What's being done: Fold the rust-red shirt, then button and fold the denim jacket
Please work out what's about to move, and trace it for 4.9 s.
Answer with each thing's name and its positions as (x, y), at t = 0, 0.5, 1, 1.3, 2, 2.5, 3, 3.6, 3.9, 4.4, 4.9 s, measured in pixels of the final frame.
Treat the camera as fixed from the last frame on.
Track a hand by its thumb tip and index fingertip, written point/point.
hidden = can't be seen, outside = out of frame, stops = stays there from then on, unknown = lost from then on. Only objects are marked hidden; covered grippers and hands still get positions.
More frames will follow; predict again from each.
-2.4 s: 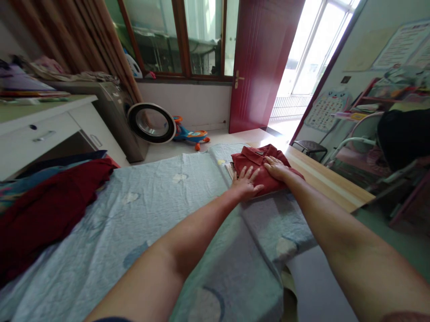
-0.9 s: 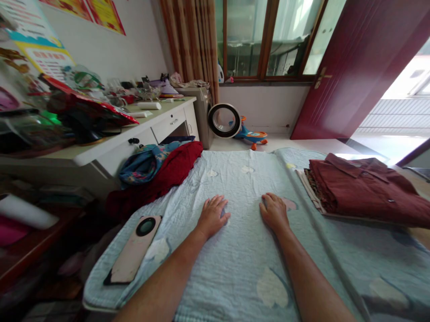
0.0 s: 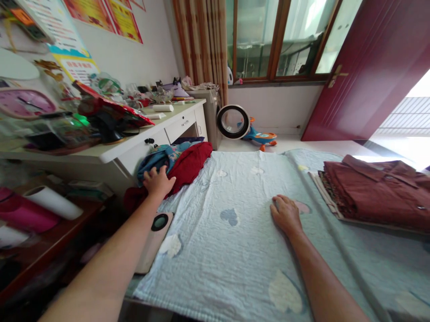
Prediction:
floral denim jacket: (160, 157) (163, 159) (174, 164) (201, 168) (208, 169) (208, 165) (230, 188) (229, 183) (243, 176) (262, 193) (280, 199)
dark red garment: (185, 167) (185, 167) (185, 167) (185, 167) (185, 167) (185, 167) (185, 167) (185, 167) (185, 167) (185, 179) (187, 174)
left hand: (175, 176)/(165, 167) (172, 169)/(172, 167) (208, 150)/(208, 152) (238, 197)/(238, 198) (208, 176)/(199, 156) (233, 158)/(236, 150) (236, 179)/(238, 172) (229, 154)/(229, 140) (264, 185)/(275, 170) (221, 180)/(214, 159) (199, 180)/(192, 164)
right hand: (273, 205)/(273, 199) (273, 204)/(273, 199) (273, 204)/(273, 198) (273, 205)/(273, 199) (273, 205)/(273, 198) (271, 204)/(272, 196) (271, 206)/(271, 196) (266, 206)/(259, 197) (271, 203)/(270, 188) (293, 198)/(288, 187) (317, 198)/(317, 187)

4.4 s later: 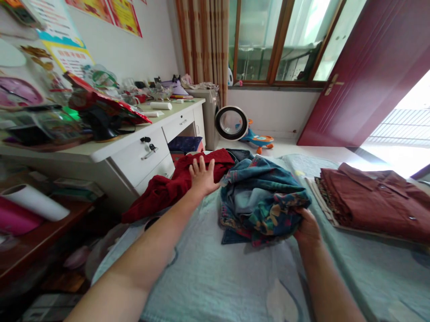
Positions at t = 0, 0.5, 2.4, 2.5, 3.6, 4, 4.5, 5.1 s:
floral denim jacket: (261, 199) (278, 205) (273, 203) stops
dark red garment: (181, 181) (183, 176) hidden (195, 170) (206, 174) (204, 173) (198, 163) (205, 159)
left hand: (219, 183)/(212, 161) (196, 182)/(189, 165) unknown
right hand: (292, 205)/(286, 193) (315, 206)/(314, 195) (308, 208)/(305, 198) stops

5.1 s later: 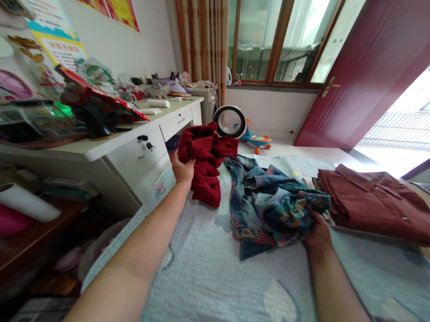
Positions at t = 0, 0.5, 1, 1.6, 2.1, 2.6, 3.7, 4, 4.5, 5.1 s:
floral denim jacket: (273, 206) (273, 205) (273, 204) (272, 204) (271, 205) (268, 204) (262, 200) stops
dark red garment: (205, 159) (193, 178) (192, 176) (192, 177) (191, 176) (188, 177) (184, 175) stops
left hand: (192, 158)/(181, 146) (183, 184)/(177, 168) (184, 187)/(176, 170) (183, 187)/(175, 170) (182, 187)/(174, 171) (180, 187)/(171, 171) (175, 186)/(165, 171) stops
right hand: (306, 208)/(303, 197) (306, 208)/(303, 197) (306, 209)/(303, 196) (305, 208)/(302, 195) (305, 208)/(302, 196) (302, 209)/(298, 196) (294, 203)/(290, 193) stops

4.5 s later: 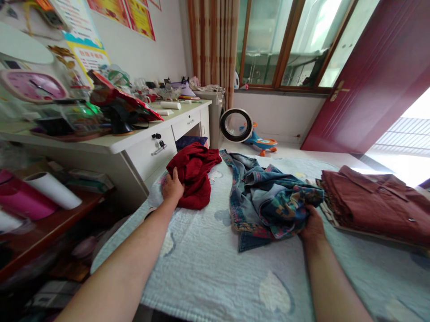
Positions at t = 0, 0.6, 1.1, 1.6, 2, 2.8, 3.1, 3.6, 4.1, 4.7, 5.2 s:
dark red garment: (192, 174) (192, 174) (192, 173) (191, 173) (190, 173) (180, 172) (178, 168) (175, 166) (173, 171) stops
left hand: (183, 183)/(175, 168) (183, 183)/(174, 168) (183, 183)/(173, 168) (182, 182)/(173, 168) (184, 178)/(168, 166) (173, 175)/(158, 163) (195, 189)/(199, 174) (180, 184)/(188, 170) (200, 203)/(200, 194) (195, 203)/(196, 198) (193, 201)/(197, 195)

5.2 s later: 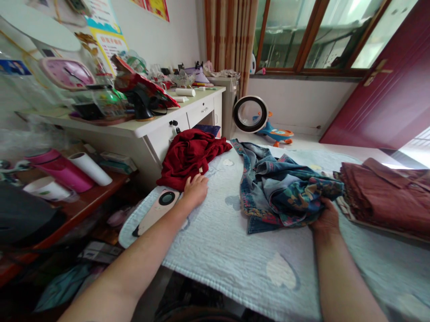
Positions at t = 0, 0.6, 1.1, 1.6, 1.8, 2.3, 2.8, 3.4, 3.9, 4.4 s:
floral denim jacket: (283, 189) (283, 187) (282, 189) (284, 190) (282, 191) (270, 186) (267, 189) (267, 190) (266, 185) (264, 189)
left hand: (207, 186)/(211, 181) (220, 192)/(223, 187) (232, 192)/(235, 186) (260, 212)/(255, 188) (253, 208)/(253, 192) (223, 173)/(224, 166) (247, 192)/(239, 170) (252, 196)/(241, 171) (238, 185)/(230, 165) (242, 186)/(243, 176)
right hand: (317, 195)/(315, 185) (317, 196)/(316, 185) (318, 195)/(316, 185) (315, 196)/(309, 188) (310, 193)/(309, 186) (325, 197)/(353, 185) (282, 193)/(284, 184) (286, 194)/(317, 181) (308, 196)/(310, 186) (281, 196)/(281, 182)

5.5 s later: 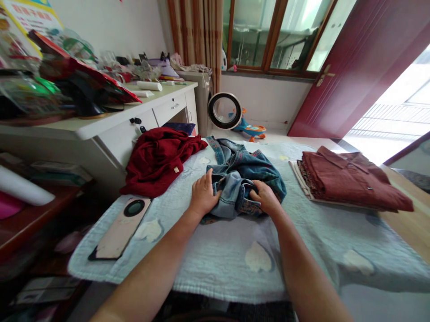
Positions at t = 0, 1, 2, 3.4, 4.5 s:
floral denim jacket: (242, 179) (228, 194) (230, 203) (227, 207) (230, 195)
left hand: (222, 191)/(214, 170) (195, 197)/(199, 180) (212, 168)/(214, 159) unknown
right hand: (251, 191)/(247, 189) (254, 216)/(249, 212) (288, 153)/(284, 151) (259, 167)/(263, 158) (232, 201)/(232, 205)

